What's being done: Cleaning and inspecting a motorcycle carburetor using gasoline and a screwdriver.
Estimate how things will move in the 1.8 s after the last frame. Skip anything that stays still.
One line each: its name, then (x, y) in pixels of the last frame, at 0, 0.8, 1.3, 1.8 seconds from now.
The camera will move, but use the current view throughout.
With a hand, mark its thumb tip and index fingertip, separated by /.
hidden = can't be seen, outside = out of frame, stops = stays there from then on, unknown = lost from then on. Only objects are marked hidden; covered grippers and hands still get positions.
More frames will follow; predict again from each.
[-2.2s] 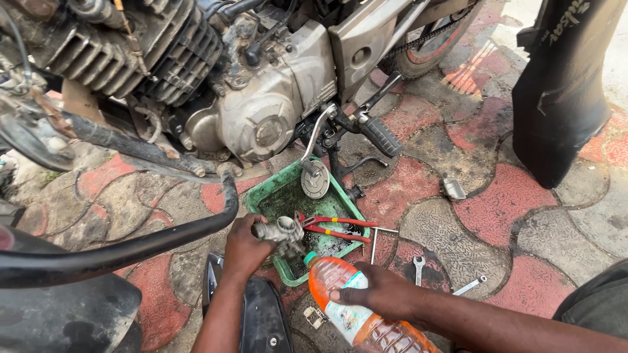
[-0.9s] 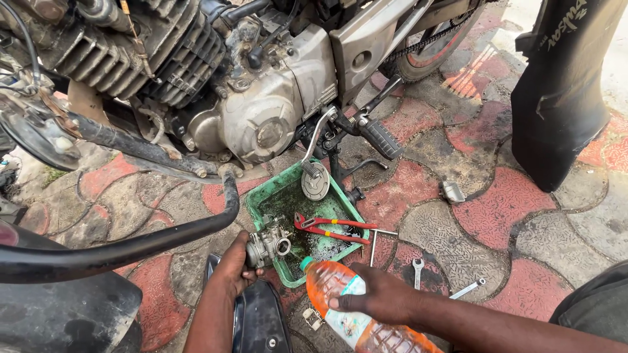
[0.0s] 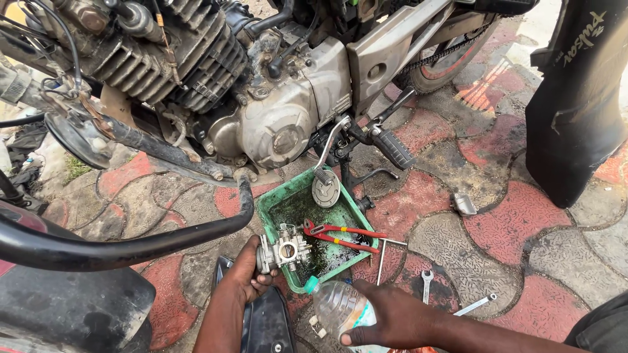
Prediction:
silver metal carburetor: (284, 251) (288, 225) (287, 253) (300, 258)
left hand: (255, 234)/(278, 255) (289, 241)/(269, 232) (258, 242)/(282, 257) (271, 244)/(293, 263)
right hand: (345, 339)/(357, 285) (348, 328)/(363, 280) (346, 312)/(368, 279) (349, 304)/(373, 282)

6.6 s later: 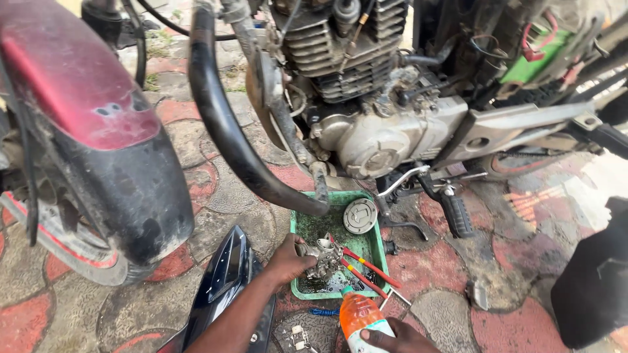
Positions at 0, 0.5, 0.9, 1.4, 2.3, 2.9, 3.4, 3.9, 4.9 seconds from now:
silver metal carburetor: (323, 256) (324, 256) (326, 260) (329, 262) (335, 266) (333, 270) (338, 269) stops
plastic bottle of orange gasoline with green cap: (373, 340) (376, 347) (379, 344) (369, 348) (377, 346) (380, 343) (383, 340) (383, 339) (386, 343)
left hand: (314, 261)/(302, 244) (315, 263)/(308, 237) (317, 268)/(315, 238) (318, 271)/(322, 240) (316, 275)/(330, 246) (299, 266)/(335, 254) (314, 271)/(341, 253) stops
right hand: (369, 328)/(372, 329) (369, 339)/(375, 327) (368, 331)/(383, 324) (363, 341)/(376, 324) (368, 334)/(379, 324) (372, 332)/(386, 318) (373, 326)/(381, 316) (373, 323)/(385, 316) (376, 326)/(384, 321)

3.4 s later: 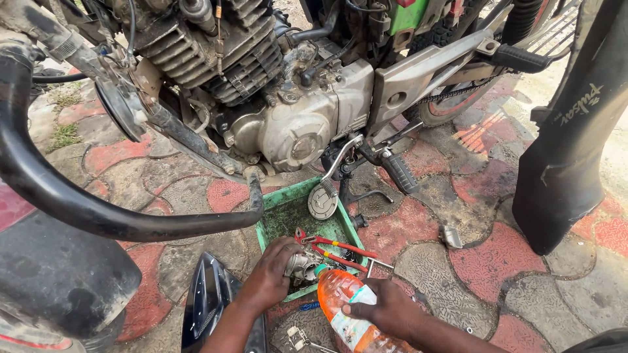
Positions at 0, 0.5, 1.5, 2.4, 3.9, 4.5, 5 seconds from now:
silver metal carburetor: (303, 267) (305, 266) (307, 270) (296, 266) (301, 244) stops
plastic bottle of orange gasoline with green cap: (361, 319) (361, 318) (365, 320) (371, 319) (391, 200) (386, 201) (386, 203)
left hand: (282, 277)/(300, 250) (284, 279)/(302, 252) (285, 279)/(306, 249) (276, 268)/(294, 241) (308, 236)/(315, 223) stops
right hand: (346, 310)/(356, 295) (344, 308)/(359, 293) (349, 309)/(361, 299) (350, 302)/(358, 289) (367, 228)/(341, 205) stops

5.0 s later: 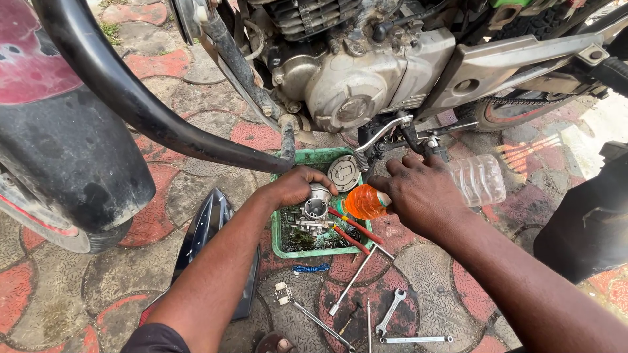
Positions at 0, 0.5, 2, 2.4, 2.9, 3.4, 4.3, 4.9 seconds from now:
silver metal carburetor: (314, 211) (315, 211) (303, 194) (303, 199) (304, 200) (302, 200) (309, 208) (310, 214)
plastic bottle of orange gasoline with green cap: (422, 191) (420, 191) (397, 234) (377, 280) (370, 275) (370, 273) (370, 257) (372, 254)
left hand: (323, 202)/(336, 193) (326, 205)/(338, 195) (295, 168)/(305, 172) (296, 180)/(304, 177) (298, 185)/(305, 176) (299, 190)/(306, 178) (297, 198)/(299, 186) (299, 199)/(300, 191)
right hand: (389, 213)/(367, 180) (390, 213)/(367, 180) (374, 240)/(371, 201) (339, 254)/(353, 243) (338, 246)/(351, 244) (336, 247)/(352, 246) (359, 249)/(373, 242) (362, 244)/(378, 235)

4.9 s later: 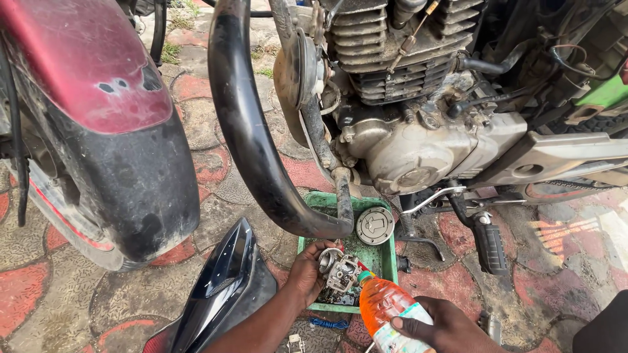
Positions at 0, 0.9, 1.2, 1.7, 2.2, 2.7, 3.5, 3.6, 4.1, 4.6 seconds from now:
plastic bottle of orange gasoline with green cap: (404, 333) (404, 335) (403, 335) (402, 338) (400, 341) (398, 341) (399, 344) (400, 345) (403, 342) (418, 350)
right hand: (398, 321)/(410, 310) (392, 323)/(404, 314) (391, 325)/(403, 315) (391, 330)/(402, 318) (389, 332)/(397, 319) (385, 333)/(393, 319) (385, 336)/(393, 317) (387, 335)/(396, 318) (389, 333)/(400, 316) (408, 341)/(415, 329)

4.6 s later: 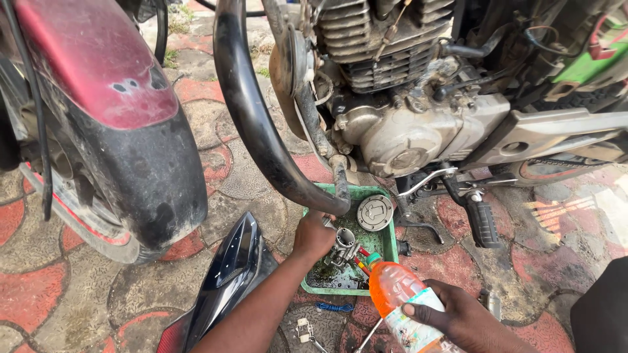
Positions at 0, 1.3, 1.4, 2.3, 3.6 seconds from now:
silver metal carburetor: (343, 247) (344, 265) (349, 270) (340, 269) (342, 271)
plastic bottle of orange gasoline with green cap: (414, 318) (392, 343) (394, 345) (390, 337) (392, 334)
left hand: (327, 229)/(331, 218) (349, 285)/(324, 266) (350, 290)/(327, 270) (349, 284)/(328, 275) (351, 286)/(334, 277)
right hand: (403, 308)/(411, 300) (386, 339)/(390, 337) (385, 341)/(392, 341) (377, 334)/(391, 318) (379, 329)/(392, 317)

